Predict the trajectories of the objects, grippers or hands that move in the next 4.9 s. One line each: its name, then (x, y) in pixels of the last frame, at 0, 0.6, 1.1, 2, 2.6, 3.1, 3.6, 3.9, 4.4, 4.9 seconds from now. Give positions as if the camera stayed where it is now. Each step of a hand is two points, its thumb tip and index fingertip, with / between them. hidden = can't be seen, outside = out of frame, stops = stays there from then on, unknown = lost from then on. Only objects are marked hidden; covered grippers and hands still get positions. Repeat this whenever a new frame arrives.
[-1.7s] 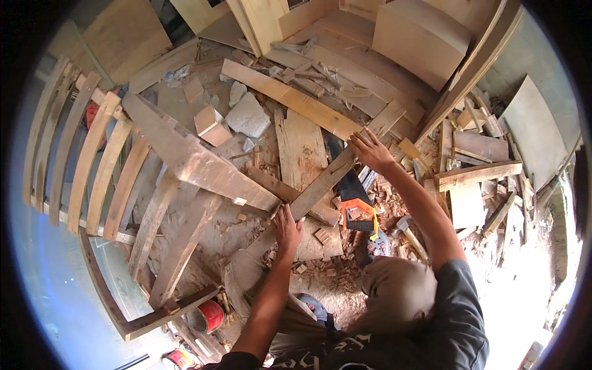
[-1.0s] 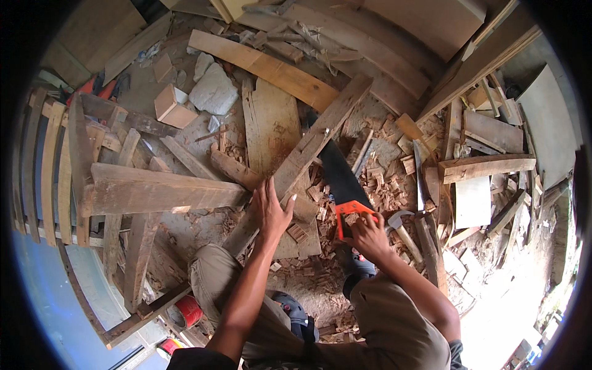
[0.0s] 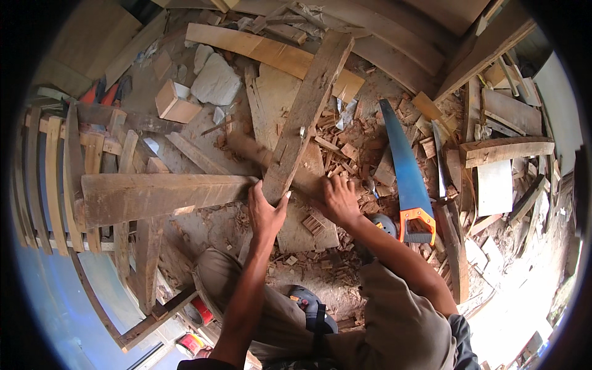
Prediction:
long wooden plank with nails: (290, 148) (319, 165) (331, 164) (344, 153) (347, 159) (323, 162) (283, 167) (298, 165) (292, 165) (287, 170)
hand saw with orange handle: (407, 176) (407, 176) (411, 177) (442, 186) (431, 162) (389, 167) stops
rough brown wooden beam: (273, 166) (322, 131) (322, 131) (322, 131) (322, 131) (322, 131) (322, 131) (322, 131) (290, 112) (277, 129)
short dark wooden block: (387, 166) (387, 166) (387, 166) (387, 166) (387, 166) (387, 166) (366, 146) (343, 157) (332, 157) (310, 181)
left hand: (289, 193)/(262, 180) (310, 196)/(288, 176) (321, 192)/(300, 170) (352, 170)/(321, 142) (351, 174)/(324, 156) (337, 171)/(307, 154) (299, 180)/(264, 167) (311, 182)/(275, 168) (302, 186)/(268, 179) (297, 190)/(261, 178)
right hand: (315, 202)/(327, 178) (370, 201)/(378, 181) (402, 244)/(414, 225) (438, 260)/(438, 252) (413, 234)/(426, 216) (382, 167)/(409, 144) (372, 184)/(391, 146) (345, 183)/(361, 144) (336, 185)/(350, 148) (307, 200)/(325, 161)

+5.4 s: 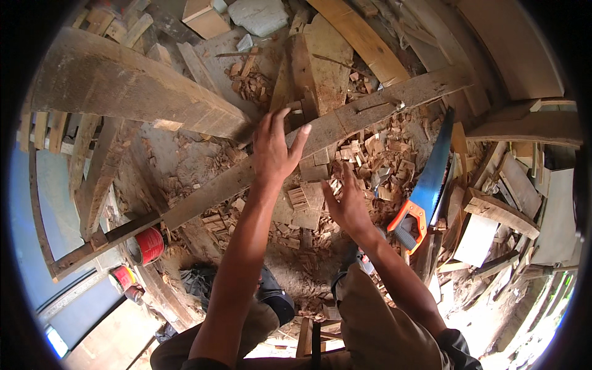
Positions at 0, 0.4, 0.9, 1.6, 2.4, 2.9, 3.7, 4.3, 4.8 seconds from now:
long wooden plank with nails: (319, 134) (318, 132) (326, 146) (324, 139) (323, 140) (321, 141) (325, 139) (323, 139) (321, 142)
hand saw with orange handle: (429, 183) (429, 182) (442, 204) (534, 179) (354, 249) (348, 217) (330, 168) (354, 246) (370, 250)
left hand: (312, 129)/(287, 109) (295, 123)/(283, 127) (303, 129)/(287, 145) (300, 129)/(284, 145) (300, 126)/(289, 143) (293, 130)/(286, 144) stops
right hand: (327, 186)/(349, 162) (388, 233)/(402, 215) (414, 244)/(425, 232) (524, 296)/(514, 284) (374, 265)/(377, 273) (375, 247)/(377, 248) (366, 208)/(369, 211) (379, 282)/(384, 277) (387, 291)/(388, 283)

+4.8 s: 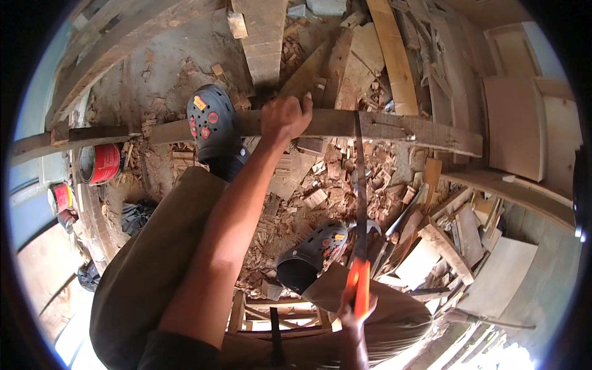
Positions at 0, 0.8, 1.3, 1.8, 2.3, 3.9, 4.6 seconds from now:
hand saw with orange handle: (361, 222) (353, 216) (362, 216) (361, 227) (358, 186) (356, 226) (363, 129)
right hand: (345, 275)/(347, 268) (345, 266)/(346, 260) (344, 284)/(348, 277) (347, 288)/(349, 278) (347, 238)/(348, 242) (349, 276)/(349, 274) (353, 222)/(349, 221)

